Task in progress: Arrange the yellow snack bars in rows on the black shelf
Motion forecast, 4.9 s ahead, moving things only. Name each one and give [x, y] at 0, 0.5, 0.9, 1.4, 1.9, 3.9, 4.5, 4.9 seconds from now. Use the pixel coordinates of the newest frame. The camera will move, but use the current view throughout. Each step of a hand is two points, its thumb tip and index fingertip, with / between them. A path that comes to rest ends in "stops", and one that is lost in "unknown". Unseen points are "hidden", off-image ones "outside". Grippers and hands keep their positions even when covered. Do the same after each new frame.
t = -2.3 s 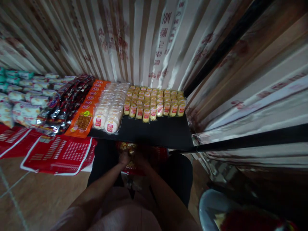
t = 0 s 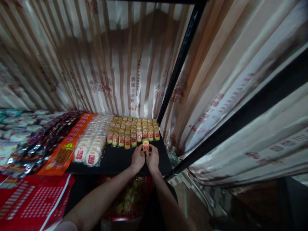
yellow snack bar with red label: [146, 146] [146, 139] stops
left hand: [142, 152]/[144, 146] [144, 145]/[144, 139] [143, 144]/[144, 138] [142, 144]/[145, 138] [139, 154]/[143, 150] [120, 186]/[121, 191] [116, 192]/[117, 195] [119, 184]/[120, 192]
right hand: [148, 150]/[148, 146] [148, 146]/[149, 139] [148, 147]/[147, 141] [147, 147]/[146, 141] [144, 155]/[141, 149] [122, 189]/[120, 189] [120, 200]/[117, 200] [125, 200]/[122, 185]

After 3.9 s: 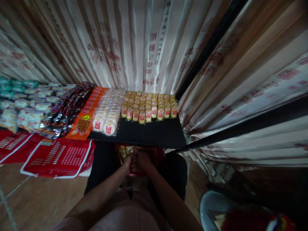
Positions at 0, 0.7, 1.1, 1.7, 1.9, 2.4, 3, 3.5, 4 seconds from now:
yellow snack bar with red label: hidden [134, 161] [138, 158] [158, 140] [166, 131] [172, 117] [170, 116] stops
left hand: [135, 153]/[136, 157] [133, 158]/[134, 160] [137, 153]/[137, 158] [160, 139]/[155, 143] [166, 135]/[165, 133] [170, 127]/[173, 124] [170, 125]/[173, 121] [169, 128]/[172, 125] [153, 143]/[156, 141]
right hand: [137, 156]/[135, 156] [137, 164]/[134, 164] [142, 164]/[139, 153] [157, 145]/[158, 139] [166, 136]/[168, 131] [171, 122]/[174, 119] [171, 123]/[172, 118] [171, 127]/[175, 118] [154, 142]/[152, 137]

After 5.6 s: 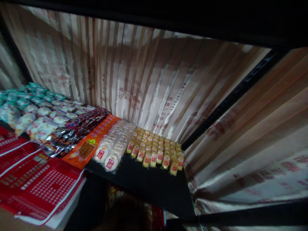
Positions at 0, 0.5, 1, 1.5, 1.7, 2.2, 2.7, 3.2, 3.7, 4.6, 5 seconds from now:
yellow snack bar with red label: hidden hidden [121, 225] [121, 199] [126, 189] [133, 178] [133, 174] [136, 166] [135, 162] [133, 162] [132, 154]

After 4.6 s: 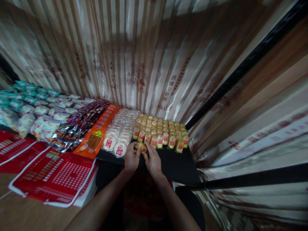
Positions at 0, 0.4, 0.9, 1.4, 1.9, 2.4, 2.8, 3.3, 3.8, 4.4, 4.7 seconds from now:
yellow snack bar with red label: [141, 147] [139, 140] [136, 135] stops
left hand: [139, 149]/[138, 145] [138, 150]/[138, 142] [137, 148]/[136, 142] [137, 146]/[137, 140] [139, 154]/[140, 148] [145, 148]/[144, 137] [146, 146]/[145, 136] [152, 145]/[149, 134] [152, 144]/[149, 134] [150, 150]/[152, 143] [144, 146]/[144, 137]
right hand: [144, 152]/[144, 143] [139, 145]/[139, 145] [137, 139]/[138, 136] [138, 141]/[135, 137] [144, 153]/[141, 147] [154, 144]/[160, 136] [151, 143]/[158, 136] [160, 146]/[162, 139] stops

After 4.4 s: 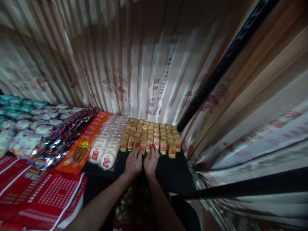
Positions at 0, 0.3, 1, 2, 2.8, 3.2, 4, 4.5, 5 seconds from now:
left hand: [139, 157]/[141, 150] [133, 154]/[133, 144] [133, 154]/[130, 143] [133, 154]/[132, 144] [136, 156]/[137, 146] [136, 156]/[137, 147] [134, 160]/[139, 149] [139, 159]/[143, 149] [139, 162]/[145, 151]
right hand: [151, 153]/[150, 145] [150, 152]/[150, 145] [150, 153]/[150, 145] [150, 153]/[150, 145] [150, 153]/[151, 145] [145, 157]/[142, 149] [142, 160]/[140, 148] [146, 160]/[144, 147] [151, 157]/[148, 145]

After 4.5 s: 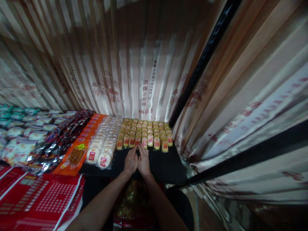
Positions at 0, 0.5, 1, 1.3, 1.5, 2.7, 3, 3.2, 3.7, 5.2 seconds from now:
left hand: [135, 155]/[138, 146] [135, 158]/[140, 147] [143, 158]/[147, 152] [143, 158]/[146, 149] [144, 159]/[146, 149] [141, 158]/[145, 149] stops
right hand: [142, 156]/[139, 145] [146, 153]/[143, 142] [147, 152]/[144, 144] [150, 152]/[148, 142] [149, 151]/[149, 141] [154, 151]/[155, 141] [154, 152]/[155, 142] [157, 153]/[156, 142] [162, 153]/[162, 143] [172, 133]/[171, 131]

